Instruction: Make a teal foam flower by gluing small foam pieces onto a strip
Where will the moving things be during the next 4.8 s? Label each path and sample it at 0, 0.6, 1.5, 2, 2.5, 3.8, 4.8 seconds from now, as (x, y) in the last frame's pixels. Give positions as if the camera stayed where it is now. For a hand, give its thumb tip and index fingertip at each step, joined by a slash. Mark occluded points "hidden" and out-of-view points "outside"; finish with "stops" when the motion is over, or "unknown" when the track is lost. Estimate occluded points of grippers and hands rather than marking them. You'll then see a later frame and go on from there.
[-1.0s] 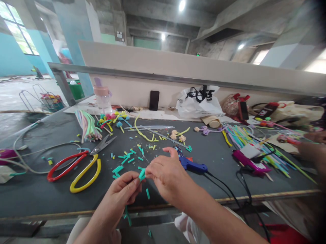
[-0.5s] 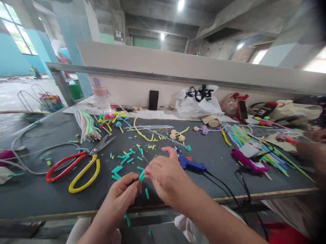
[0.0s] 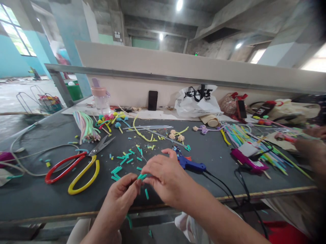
left hand: (141, 181)/(138, 193) (141, 181)/(140, 193) (142, 182)/(140, 193) (133, 173)/(142, 180) (138, 177)/(138, 184) (139, 179)/(139, 191) (142, 182)/(138, 195)
right hand: (148, 178)/(143, 176) (144, 176)/(145, 175) (144, 172)/(143, 175) (149, 161)/(145, 163) (146, 166)/(145, 168) (142, 175)/(144, 177) (143, 176)/(141, 168)

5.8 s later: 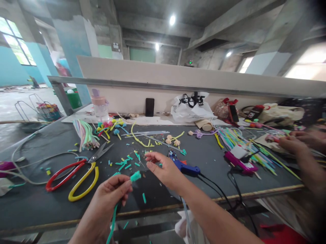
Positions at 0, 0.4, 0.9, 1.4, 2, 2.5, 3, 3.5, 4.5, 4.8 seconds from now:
teal foam strip with flower head: (132, 179) (124, 171) (129, 172) (132, 175) (135, 175) (135, 176) (130, 172) stops
blue hot glue gun: (182, 167) (182, 167) (182, 167) (182, 167) (182, 167) (182, 167) (182, 167) (182, 167) (173, 167) (159, 189)
small teal foam piece: hidden hidden hidden (142, 170) (141, 173) (145, 169) (161, 165) stops
left hand: (134, 181)/(131, 183) (124, 173)/(120, 173) (130, 174)/(126, 178) (132, 173)/(130, 180) (136, 175)/(134, 182) (136, 175)/(133, 183) (131, 173)/(130, 180) (131, 173)/(131, 183) (130, 172)/(130, 182) (129, 172)/(129, 181)
right hand: (148, 163)/(145, 156) (143, 166)/(139, 168) (143, 166)/(141, 168) (145, 169)/(142, 170) (144, 170)/(143, 175) (149, 166)/(148, 171) (165, 158)/(157, 158) (159, 162)/(153, 159) (171, 172)/(168, 165) (159, 193)/(157, 187)

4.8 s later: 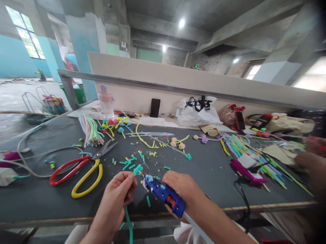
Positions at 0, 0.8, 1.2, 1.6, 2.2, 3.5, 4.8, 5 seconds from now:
teal foam strip with flower head: (135, 173) (135, 172) (135, 173) (137, 172) (136, 173) (137, 174) (146, 184) (146, 183)
blue hot glue gun: (165, 194) (163, 195) (164, 191) (161, 195) (165, 191) (186, 165) stops
small teal foam piece: (148, 201) (148, 201) (148, 201) (148, 201) (148, 201) (147, 203) (148, 181) (149, 181)
left hand: (136, 173)/(135, 182) (136, 174)/(135, 181) (136, 174)/(134, 183) (137, 174)/(135, 182) (137, 174)/(134, 183) (138, 175)/(135, 184) (145, 186)/(144, 192) (145, 187)/(144, 190)
right hand: (166, 198)/(164, 192) (164, 189)/(165, 192) (165, 188)/(167, 191) (164, 190)/(165, 193) (165, 189)/(167, 189) (155, 199)/(150, 204) (158, 183)/(151, 186) (158, 183)/(152, 185)

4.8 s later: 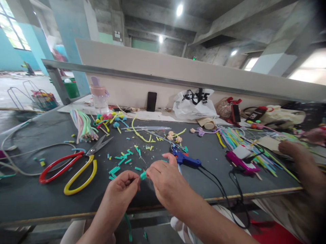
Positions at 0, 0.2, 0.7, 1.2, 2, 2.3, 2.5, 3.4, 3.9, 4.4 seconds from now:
teal foam strip with flower head: (142, 178) (142, 177) (143, 177) (143, 177) (144, 178) (138, 176) (137, 173) (139, 172) (143, 167) (143, 169)
small teal foam piece: (154, 171) (154, 171) (154, 171) (154, 171) (154, 171) (154, 171) (154, 171) (155, 174) (150, 171) (147, 170)
left hand: (141, 180)/(140, 185) (141, 181)/(140, 184) (144, 182)/(141, 186) (144, 180)/(140, 184) (146, 180)/(141, 185) (138, 173)/(134, 182) (137, 173)/(134, 179) (141, 174)/(136, 179) (146, 169)/(142, 173) (146, 170)/(141, 175)
right hand: (154, 177)/(147, 179) (154, 176)/(148, 179) (157, 178)/(149, 182) (150, 180)/(147, 168) (151, 170)/(147, 169) (166, 156)/(161, 153) (159, 165)/(155, 164) (155, 171)/(155, 168) (153, 170)/(155, 169) (148, 170)/(150, 170)

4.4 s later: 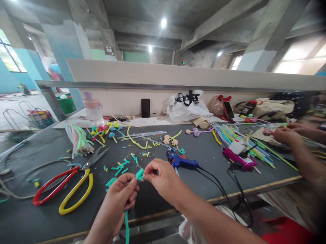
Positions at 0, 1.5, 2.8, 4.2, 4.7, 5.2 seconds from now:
teal foam strip with flower head: (138, 176) (132, 174) (127, 171) (126, 172) (128, 172) (133, 174)
blue hot glue gun: (179, 161) (177, 159) (151, 188) (162, 176) (179, 159) (181, 162)
small teal foam piece: (142, 178) (153, 169) stops
left hand: (140, 177)/(136, 183) (132, 177)/(132, 183) (129, 173)/(127, 181) (128, 174)/(127, 181) (129, 175)/(128, 180) (132, 176)/(131, 182)
right hand: (144, 177)/(145, 177) (188, 165)/(181, 156) (159, 188)/(161, 188) (166, 176)/(166, 173) (194, 163)/(182, 153) (162, 166)/(161, 169)

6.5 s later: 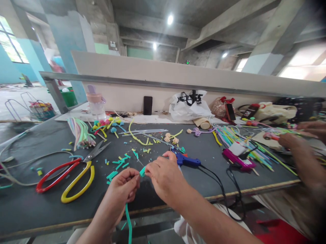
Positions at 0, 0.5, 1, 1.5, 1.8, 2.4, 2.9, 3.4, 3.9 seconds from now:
teal foam strip with flower head: (142, 174) (142, 174) (141, 175) (140, 174) (141, 177) (144, 175) (146, 181) (148, 182) (151, 178)
left hand: (143, 174)/(139, 180) (143, 175)/(140, 180) (145, 176)/(140, 181) (144, 175)/(139, 179) (147, 178)/(141, 180) (146, 177)/(143, 184) (151, 185)/(145, 189) (153, 184)/(149, 188) (155, 183)/(148, 190)
right hand: (150, 171)/(147, 175) (148, 172)/(143, 170) (148, 174)/(146, 176) (148, 173)/(143, 164) (143, 179)/(141, 177) (148, 177)/(143, 167) (148, 177)/(146, 178) (150, 178)/(147, 179) (151, 180)/(145, 169)

